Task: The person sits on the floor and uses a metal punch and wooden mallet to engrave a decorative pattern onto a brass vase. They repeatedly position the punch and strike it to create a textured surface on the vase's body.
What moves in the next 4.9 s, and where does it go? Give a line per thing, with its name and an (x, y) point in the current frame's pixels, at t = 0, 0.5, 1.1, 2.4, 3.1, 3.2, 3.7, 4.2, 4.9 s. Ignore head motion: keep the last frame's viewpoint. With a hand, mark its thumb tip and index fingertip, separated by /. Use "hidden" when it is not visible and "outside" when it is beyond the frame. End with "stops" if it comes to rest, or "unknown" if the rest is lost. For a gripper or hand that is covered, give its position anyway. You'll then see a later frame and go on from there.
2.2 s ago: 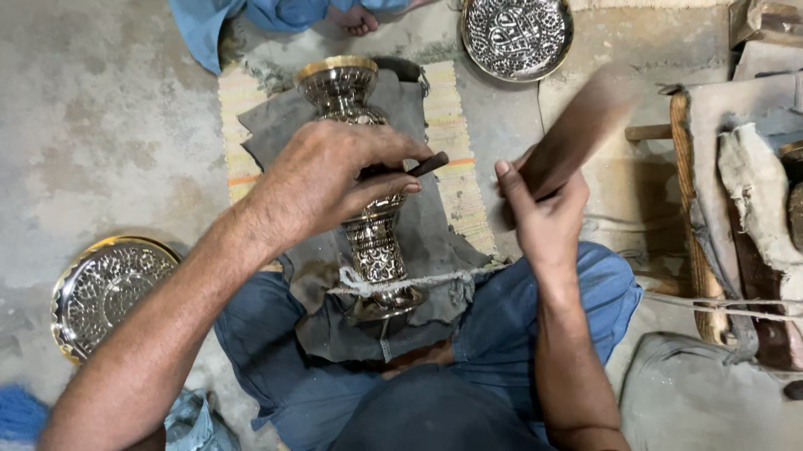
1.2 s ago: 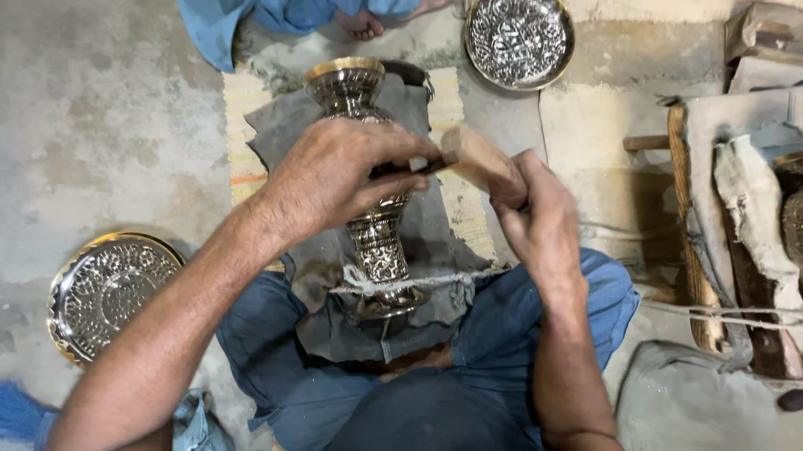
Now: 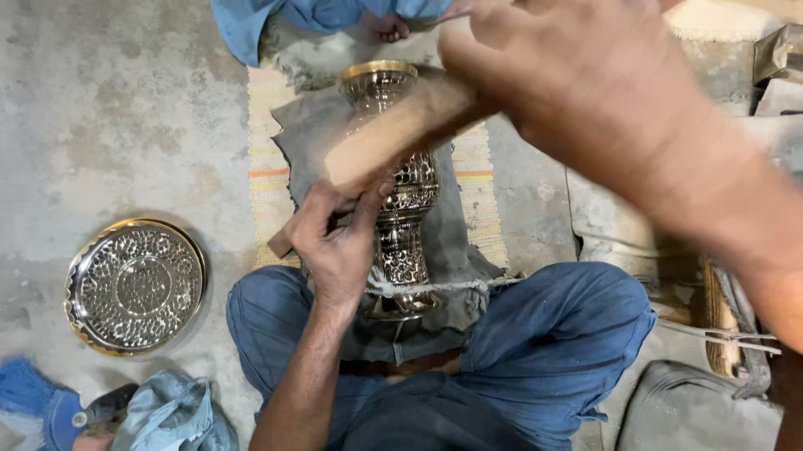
wooden mallet stick: (470, 94) (500, 96) (471, 97) (500, 133) (530, 145) (526, 123) (513, 146) (519, 155) (519, 151)
metal punch: (358, 198) (362, 193) (374, 172) (377, 199) (377, 196) (393, 181) (388, 192) (373, 198) (372, 196)
left hand: (380, 183)/(365, 175) (386, 183)/(372, 163) (389, 184)/(374, 160) (406, 202)/(394, 176) (403, 195)/(389, 175) (405, 198)/(393, 168) (408, 201)/(394, 181) (406, 198)/(396, 172) (401, 192)/(396, 157)
right hand: (481, 74)/(492, 52) (493, 62)/(497, 52) (483, 112)/(506, 74) (524, 136)/(504, 85) (535, 129)/(544, 119) (515, 150)/(542, 112) (535, 162)/(528, 118) (548, 155)/(546, 128) (548, 157)/(539, 126)

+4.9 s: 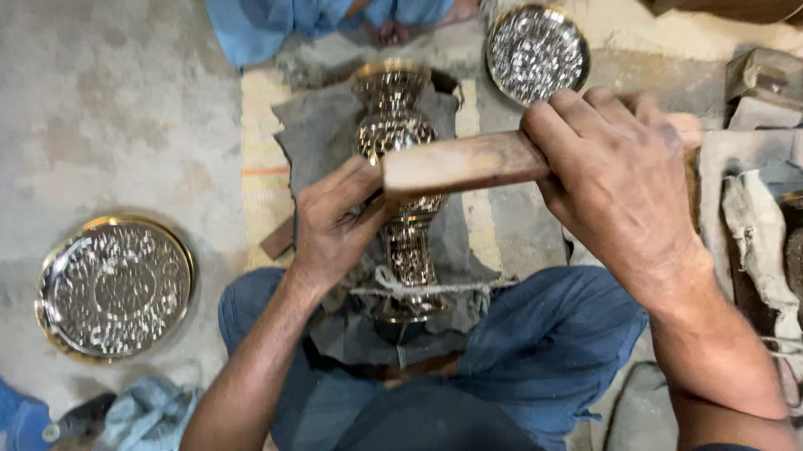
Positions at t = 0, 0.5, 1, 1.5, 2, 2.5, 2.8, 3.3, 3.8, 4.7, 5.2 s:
wooden mallet stick: (524, 155) (515, 135) (601, 83) (537, 141) (558, 144) (559, 136) (518, 163) (513, 166) (628, 100) (445, 146) (455, 157)
metal punch: (376, 197) (397, 172) (412, 173) (412, 171) (412, 173) (415, 173) (407, 176) (400, 175) (414, 164) (314, 115) (324, 128)
left hand: (405, 193)/(402, 158) (405, 191)/(402, 165) (408, 201)/(415, 162) (405, 196)/(413, 154) (406, 200)/(415, 162) (405, 197)/(417, 156) (408, 198)/(419, 152) (406, 194)/(418, 154) (406, 193)/(414, 150) (308, 108)/(316, 94) (355, 144)/(339, 131)
right hand: (551, 162)/(547, 131) (531, 154)/(538, 118) (545, 130)/(562, 123) (544, 145)/(571, 104) (525, 156)/(564, 92) (520, 171)/(544, 139) (538, 179)/(549, 156) (529, 174)/(542, 158) (538, 138)/(545, 148) (416, 202)/(447, 140) (446, 198)/(453, 170)

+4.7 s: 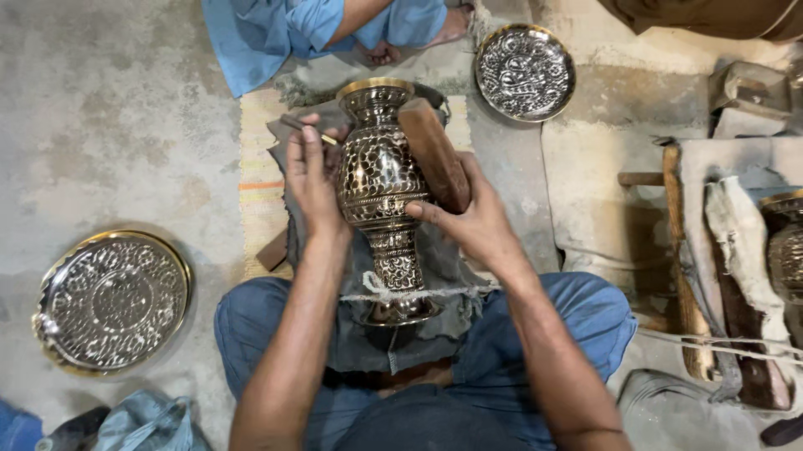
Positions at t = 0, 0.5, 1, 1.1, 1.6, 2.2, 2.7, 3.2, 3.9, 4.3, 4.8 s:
wooden mallet stick: (435, 157) (446, 168) (489, 172) (492, 165) (502, 144) (530, 125) (497, 146) (498, 158) (558, 106) (504, 153) (502, 154)
metal punch: (309, 129) (318, 141) (378, 196) (377, 194) (387, 189) (401, 182) (404, 179) (397, 186) (419, 167) (395, 168) (409, 184)
left hand: (303, 122)/(311, 109) (347, 156)/(332, 144) (398, 203)/(388, 177) (396, 199)/(384, 176) (399, 199)/(391, 176) (403, 202)/(396, 169) (405, 199)/(402, 160) (408, 199)/(406, 160) (419, 191)/(412, 153) (410, 189)/(402, 154) (405, 205)/(406, 169)
right hand: (408, 211)/(437, 151) (437, 207)/(445, 180) (497, 187)/(503, 132) (507, 174)/(509, 124) (500, 142)/(517, 115) (506, 145)/(538, 123) (500, 157)/(524, 126) (513, 158)/(521, 136) (510, 145)/(534, 132) (530, 161)/(535, 139) (505, 157)/(521, 135)

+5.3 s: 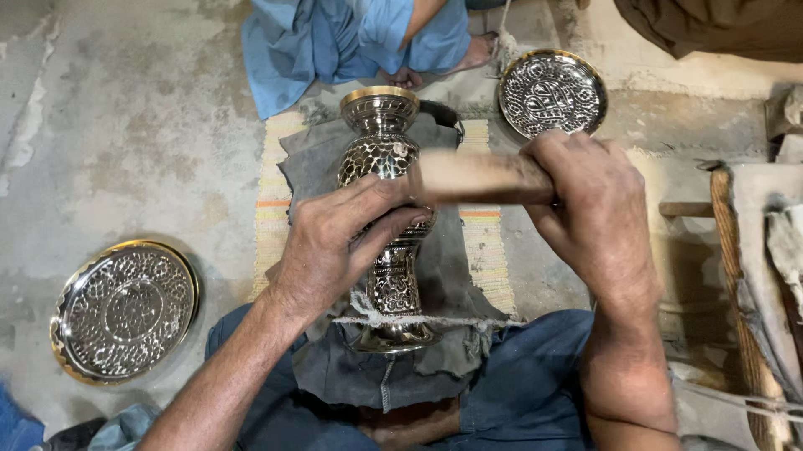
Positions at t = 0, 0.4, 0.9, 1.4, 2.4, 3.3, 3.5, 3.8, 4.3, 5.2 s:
wooden mallet stick: (508, 179) (529, 192) (510, 193) (627, 206) (572, 235) (588, 229) (610, 235) (509, 237) (588, 225) (517, 220)
metal punch: (408, 203) (421, 202) (432, 203) (435, 206) (438, 212) (440, 219) (441, 223) (429, 223) (434, 198) (436, 213)
left hand: (417, 226)/(421, 187) (421, 225)/(428, 188) (421, 224)/(437, 187) (425, 225)/(443, 190) (428, 234)/(448, 197) (423, 239)/(450, 204) (423, 241)/(452, 208) (417, 240)/(437, 208) (425, 226)/(441, 189) (428, 235)/(443, 201)
right hand: (526, 188)/(530, 161) (541, 205)/(558, 189) (536, 230)/(550, 171) (552, 226)/(563, 227) (534, 218)/(551, 229) (530, 229)/(552, 227) (533, 223)/(546, 232) (522, 248)/(532, 227) (531, 218)/(550, 221) (537, 246)/(548, 222)

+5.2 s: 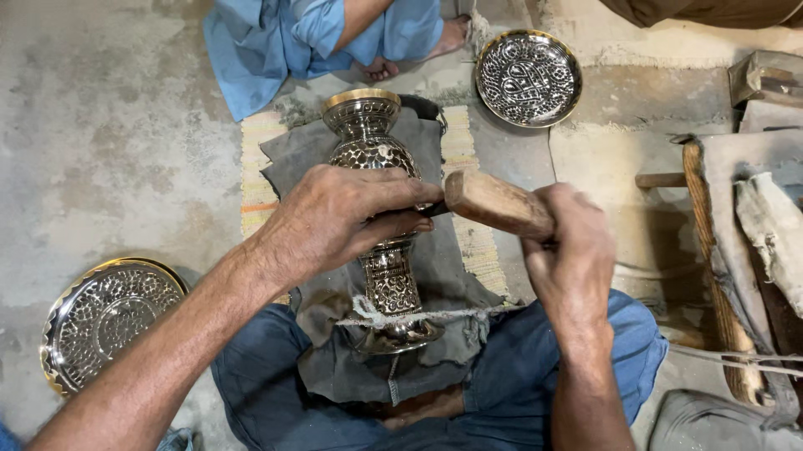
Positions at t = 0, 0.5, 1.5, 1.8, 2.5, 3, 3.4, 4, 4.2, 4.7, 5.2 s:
wooden mallet stick: (504, 207) (533, 190) (550, 196) (498, 198) (512, 216) (540, 211) (502, 215) (653, 216) (506, 199) (509, 196) (455, 109)
metal punch: (427, 209) (424, 192) (432, 194) (428, 197) (432, 202) (436, 201) (431, 201) (433, 183) (432, 195) (414, 177) (359, 190)
left hand: (421, 231)/(433, 196) (416, 218)/(425, 179) (424, 218)/(435, 179) (419, 219)/(435, 182) (425, 222)/(441, 185) (428, 226)/(444, 189) (430, 226)/(447, 186) (423, 208)/(434, 173) (426, 218)/(441, 181) (418, 201)/(429, 167) (376, 202)/(349, 181)
right hand: (525, 230)/(534, 207) (527, 207)/(547, 178) (504, 198)/(521, 203) (513, 214)/(524, 199) (531, 226)/(542, 210) (529, 218)/(565, 200) (519, 235)/(531, 220) (554, 200)/(569, 212) (527, 221)/(540, 208) (521, 221)/(538, 194) (455, 107)/(465, 75)

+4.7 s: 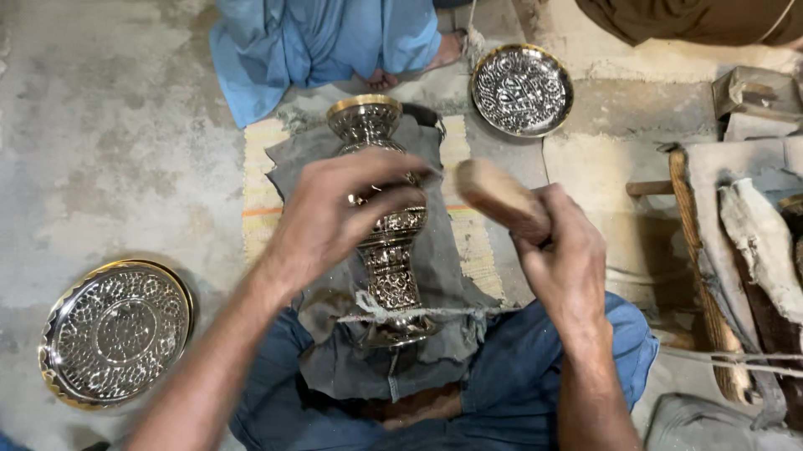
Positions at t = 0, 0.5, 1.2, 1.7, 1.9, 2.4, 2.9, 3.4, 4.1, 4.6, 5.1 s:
wooden mallet stick: (504, 200) (453, 115) (416, 51) (423, 107) (428, 67) (467, 117) (481, 118) (483, 123) (487, 110) (522, 102) (490, 152)
metal punch: (414, 179) (360, 193) (359, 181) (364, 182) (364, 182) (362, 189) (362, 192) (366, 202) (371, 201) (381, 212) (381, 212)
left hand: (418, 202)/(428, 170) (377, 205)/(351, 183) (375, 201)/(354, 172) (378, 201)/(359, 169) (377, 203)/(358, 170) (374, 201)/(364, 170) (374, 201)/(367, 174) (377, 211)/(371, 190) (378, 219)/(375, 189) (391, 227)/(379, 194) (389, 230)/(378, 195)
right hand: (516, 224)/(532, 198) (453, 113)/(463, 84) (431, 91)/(414, 19) (465, 125)/(448, 79) (453, 124)/(463, 73) (490, 121)/(480, 92) (486, 120)/(481, 87) (491, 119)/(490, 95) (503, 136)/(522, 99) (499, 155)/(518, 130) (506, 174)/(513, 129)

